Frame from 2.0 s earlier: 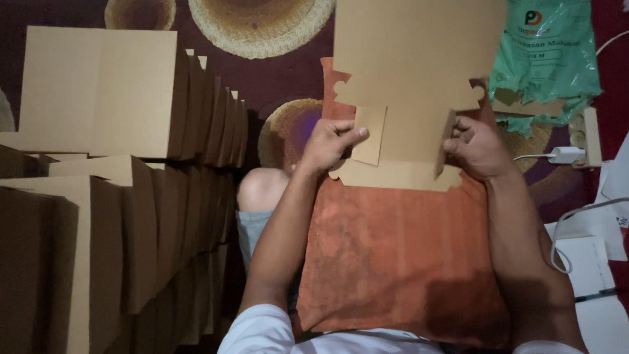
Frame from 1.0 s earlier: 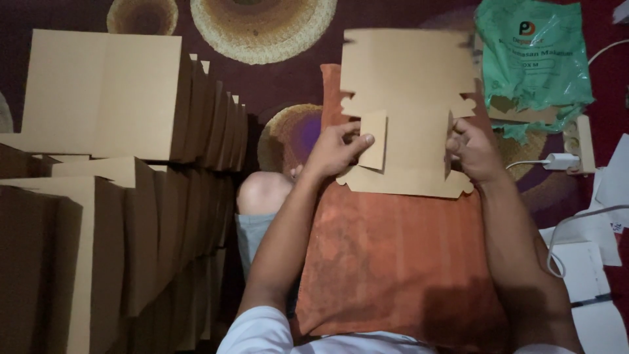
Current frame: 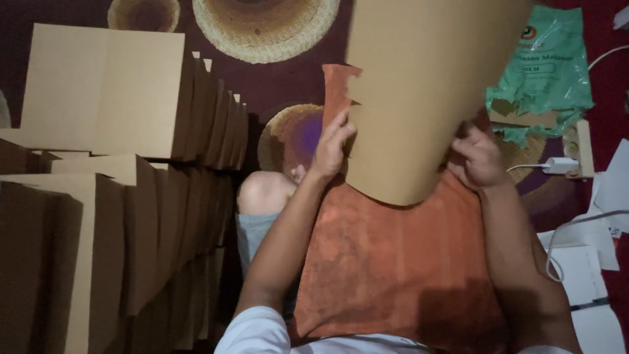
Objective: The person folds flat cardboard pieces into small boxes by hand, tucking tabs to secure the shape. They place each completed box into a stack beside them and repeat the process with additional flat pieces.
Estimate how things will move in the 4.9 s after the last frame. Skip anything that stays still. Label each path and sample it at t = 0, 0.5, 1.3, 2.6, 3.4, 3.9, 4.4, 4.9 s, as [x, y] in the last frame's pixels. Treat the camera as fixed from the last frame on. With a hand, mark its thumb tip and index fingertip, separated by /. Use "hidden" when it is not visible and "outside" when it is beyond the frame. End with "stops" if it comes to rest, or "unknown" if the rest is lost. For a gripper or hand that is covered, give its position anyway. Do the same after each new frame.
brown die-cut cardboard box blank: [421, 88] [410, 89] [424, 162] [402, 116] [404, 107] [400, 115] [400, 115] [399, 110]
left hand: [353, 129]/[348, 113] [376, 139]/[349, 144] [369, 148]/[370, 127] [377, 164]/[376, 151] [371, 165]/[356, 134] [382, 171]/[377, 164] [345, 152]/[332, 134] [366, 151]/[359, 154]
right hand: [447, 138]/[441, 117] [449, 128]/[453, 112] [432, 163]/[471, 109] [414, 199]/[414, 204] [407, 165]/[414, 141] [440, 151]/[447, 148] [422, 185]/[446, 176] [444, 161]/[450, 151]

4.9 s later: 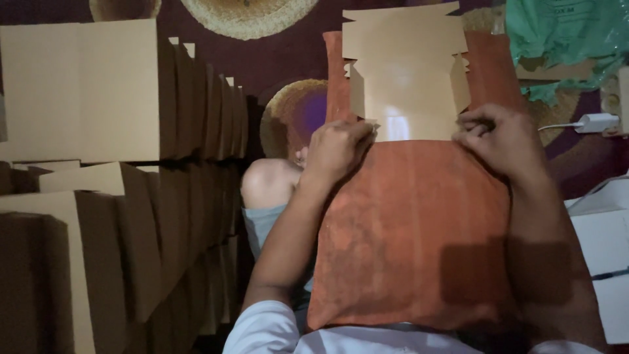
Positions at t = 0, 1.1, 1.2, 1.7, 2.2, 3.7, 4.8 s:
brown die-cut cardboard box blank: [406, 79] [408, 80] [408, 80] [415, 73] [425, 73] [417, 91] [418, 87]
left hand: [371, 129]/[364, 132] [380, 148]/[365, 157] [382, 145]/[371, 145] [371, 132]/[372, 109] [381, 117]/[379, 114] [390, 143]/[390, 130] [370, 125]/[358, 93]
right hand: [460, 131]/[467, 119] [437, 161]/[444, 142] [432, 154]/[450, 134] [446, 145]/[455, 118] [437, 143]/[451, 114] [438, 138]/[456, 130] [500, 112]/[500, 98]

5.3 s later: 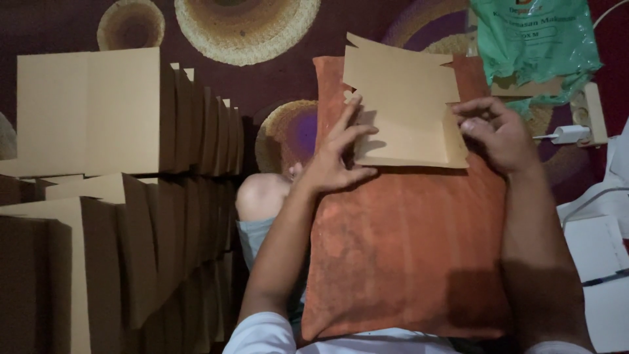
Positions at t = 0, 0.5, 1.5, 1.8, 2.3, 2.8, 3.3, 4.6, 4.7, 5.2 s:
brown die-cut cardboard box blank: [403, 108] [399, 109] [408, 109] [402, 122] [397, 122] [399, 124] [413, 113] [420, 96] [418, 95] [412, 83]
left hand: [378, 168]/[377, 135] [370, 162]/[358, 106] [362, 143]/[354, 139] [364, 130]/[350, 111] [375, 154]/[330, 97] [370, 158]/[339, 103] [357, 133]/[346, 110] [346, 132]/[350, 125] [342, 124]/[340, 114] [344, 128]/[336, 141]
right hand: [463, 125]/[466, 109] [447, 153]/[438, 117] [468, 126]/[470, 118] [450, 120]/[465, 107] [414, 155]/[452, 85] [439, 162]/[475, 88] [468, 149]/[483, 95] [475, 123]/[481, 101] [476, 113]/[499, 101] [461, 108]/[469, 117]

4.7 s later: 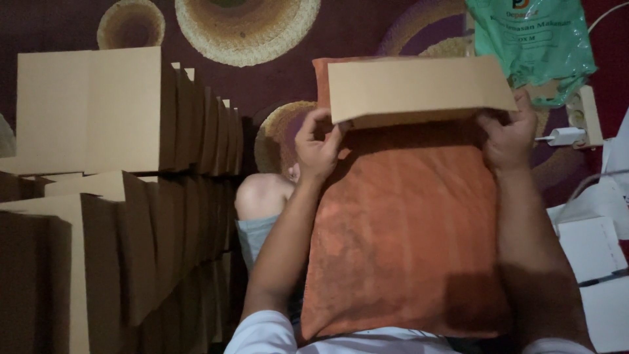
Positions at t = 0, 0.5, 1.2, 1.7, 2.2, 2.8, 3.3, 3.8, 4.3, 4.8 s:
brown die-cut cardboard box blank: [418, 94] [412, 83] [410, 92] [404, 94] [405, 109] [404, 116] [405, 100] [409, 106] [396, 113] [387, 124]
left hand: [343, 123]/[341, 113] [345, 127]/[336, 140] [351, 132]/[347, 133] [354, 132]/[349, 126] [355, 122]/[353, 129] [354, 122]/[352, 135] [356, 128]/[342, 115] [356, 147]/[351, 139] [362, 157]/[349, 137] [356, 149]/[342, 144]
right hand: [474, 113]/[497, 101] [459, 108]/[468, 117] [446, 135]/[470, 112] [444, 133]/[467, 105] [453, 121]/[459, 118] [449, 117]/[455, 137] [448, 127]/[464, 100] [450, 152]/[481, 109] [439, 152]/[446, 124] [415, 148]/[431, 144]

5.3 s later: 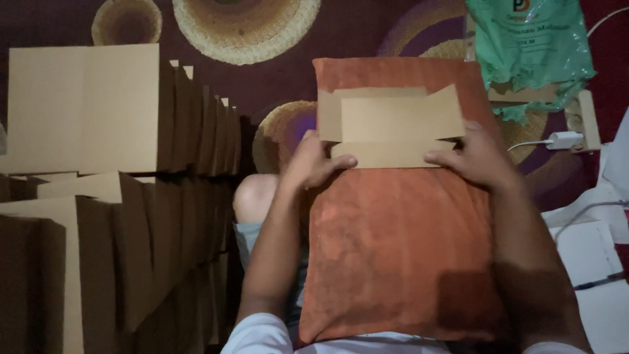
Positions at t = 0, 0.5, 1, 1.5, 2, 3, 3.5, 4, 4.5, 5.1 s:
brown die-cut cardboard box blank: [389, 126] [389, 126] [407, 110] [408, 119] [393, 124] [410, 133] [400, 134] [386, 123] [396, 129] [403, 130]
left hand: [357, 161]/[343, 142] [348, 151]/[342, 138] [339, 136]/[328, 99] [337, 121]/[339, 126] [342, 122]/[322, 95] [352, 139]/[343, 104] [344, 125]/[330, 104] [350, 136]/[337, 139] [347, 131]/[338, 124] [350, 128]/[343, 118]
right hand: [420, 155]/[434, 141] [442, 170]/[440, 124] [474, 122]/[477, 115] [487, 112]/[498, 114] [443, 129]/[472, 104] [454, 144]/[496, 86] [446, 137]/[481, 92] [437, 127]/[460, 102] [436, 136]/[440, 125] [439, 129]/[455, 143]

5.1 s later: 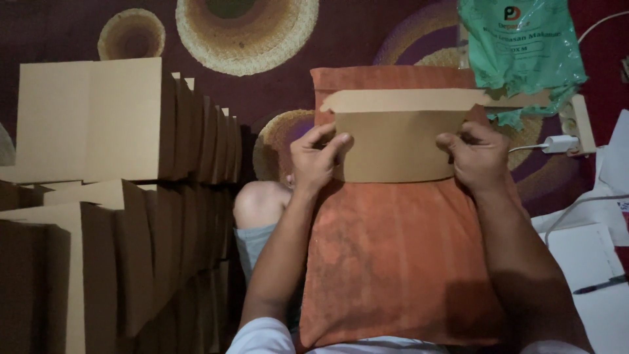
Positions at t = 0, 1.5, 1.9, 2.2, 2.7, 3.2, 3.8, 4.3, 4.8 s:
brown die-cut cardboard box blank: [399, 136] [421, 109] [423, 105] [421, 104] [416, 107] [422, 105] [423, 106] [383, 114] [372, 100]
left hand: [348, 134]/[340, 124] [361, 146]/[358, 141] [360, 145]/[358, 131] [352, 136]/[351, 124] [355, 134]/[347, 125] [360, 143]/[355, 143] [356, 141]/[347, 142] [336, 130]/[339, 121] [320, 126]/[325, 122]
right hand: [435, 134]/[451, 147] [466, 114]/[472, 114] [469, 111]/[472, 113] [465, 116]/[470, 109] [451, 117]/[462, 117] [454, 117]/[470, 123] [462, 123]/[471, 123] [435, 132]/[451, 109] [438, 130]/[454, 105]

